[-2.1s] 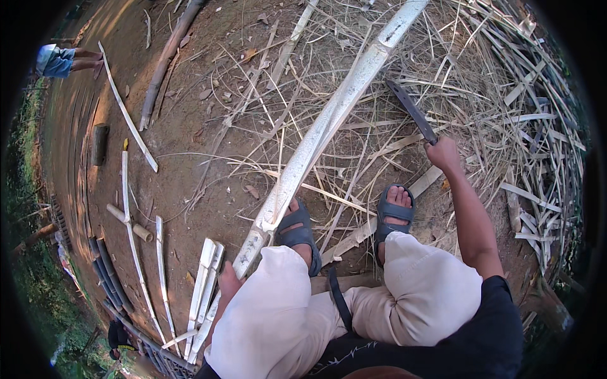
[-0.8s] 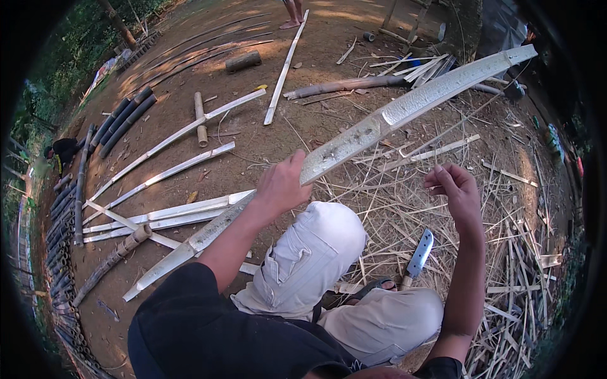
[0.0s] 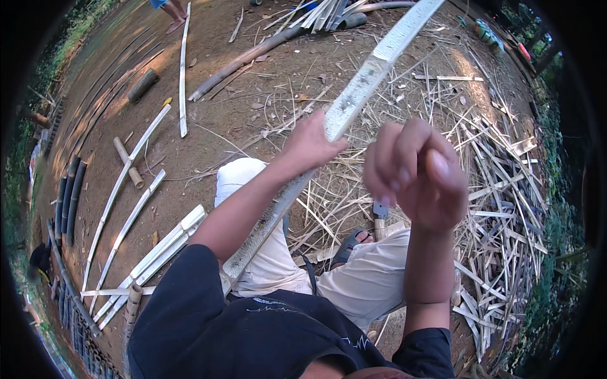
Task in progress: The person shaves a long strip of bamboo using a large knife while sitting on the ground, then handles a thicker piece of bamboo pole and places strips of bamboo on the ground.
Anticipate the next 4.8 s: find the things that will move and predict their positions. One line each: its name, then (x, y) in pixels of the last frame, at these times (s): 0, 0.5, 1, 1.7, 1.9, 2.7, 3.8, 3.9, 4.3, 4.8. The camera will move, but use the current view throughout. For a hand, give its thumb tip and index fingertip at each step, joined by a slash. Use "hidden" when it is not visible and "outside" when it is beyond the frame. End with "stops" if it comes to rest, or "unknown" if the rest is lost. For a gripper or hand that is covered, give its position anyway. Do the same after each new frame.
long pale bamboo strip: (327, 133) (299, 199) (296, 230) (311, 219) (313, 216) (339, 175) (338, 167) stops
left hand: (344, 144)/(325, 128) (344, 165)/(327, 153) (357, 192)/(341, 178) (359, 191)/(343, 172) (358, 188)/(343, 170) (349, 189)/(337, 167) (342, 187)/(328, 169) stops
right hand: (428, 145)/(405, 170) (411, 105)/(412, 96) (392, 374)/(427, 369) outside outside (357, 247)/(371, 241) (378, 109)/(394, 111) (375, 111)/(394, 109) (370, 117)/(373, 113) (374, 114)/(395, 114)

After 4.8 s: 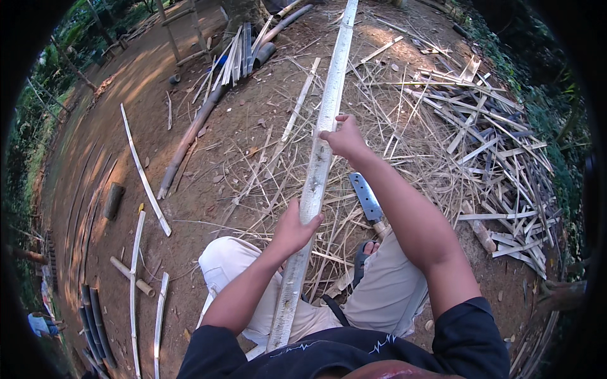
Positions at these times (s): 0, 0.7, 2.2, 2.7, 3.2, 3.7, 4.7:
long pale bamboo strip: (310, 202) (311, 207) (294, 267) (294, 270) (303, 290) (301, 284) (300, 290)
large knife: (368, 202) (368, 202) (380, 195) (302, 243) (312, 261) (323, 230) (320, 217)
left hand: (321, 216)/(303, 205) (322, 218)/(303, 209) (286, 259)/(298, 267) (292, 269)/(301, 282) (302, 294)/(310, 307) (299, 291)/(306, 305) (300, 298)/(305, 311)
right hand: (319, 134)/(338, 122) (314, 140)/(325, 138) (389, 213)/(399, 206) (359, 251)/(350, 228) (361, 244)/(362, 234) (372, 236)/(370, 226) (367, 229)/(368, 220)

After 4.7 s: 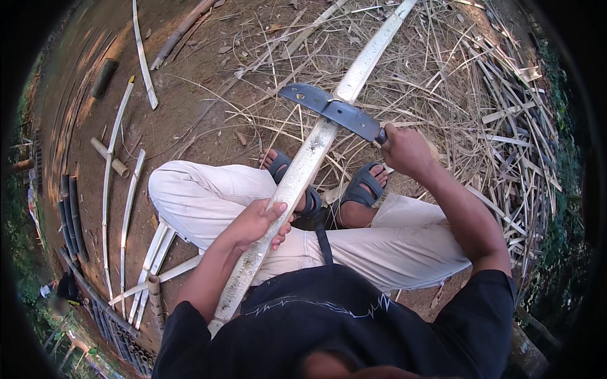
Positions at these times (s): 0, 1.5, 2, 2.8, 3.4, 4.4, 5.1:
long pale bamboo strip: (289, 192) (268, 195) (270, 189) (269, 220) (272, 211) (254, 217) (306, 147)
large knife: (340, 113) (342, 99) (330, 100) (309, 139) (382, 76) (364, 83) (325, 119)
left hand: (288, 203)/(288, 219) (243, 252)/(235, 258) (297, 144)/(297, 157) (304, 170)/(303, 188) (267, 228)/(268, 245) (233, 256)/(233, 267) (316, 159)/(290, 148)
right hand: (386, 148)/(390, 139) (374, 132)/(381, 120) (364, 131)/(368, 123) (366, 137)/(372, 130) (401, 103)/(406, 104) (389, 108)/(394, 109) (358, 141)/(364, 138)

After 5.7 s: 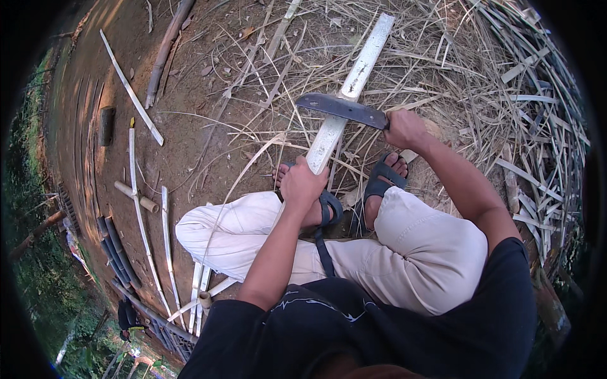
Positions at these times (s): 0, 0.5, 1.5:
long pale bamboo strip: (318, 156) (320, 162) (310, 175)
large knife: (349, 111) (325, 147) (369, 73)
left hand: (325, 172)/(303, 168) (326, 173)/(305, 171) (316, 188)/(294, 182)
right hand: (382, 133)/(389, 131) (375, 147)/(380, 143) (402, 99)/(407, 101)

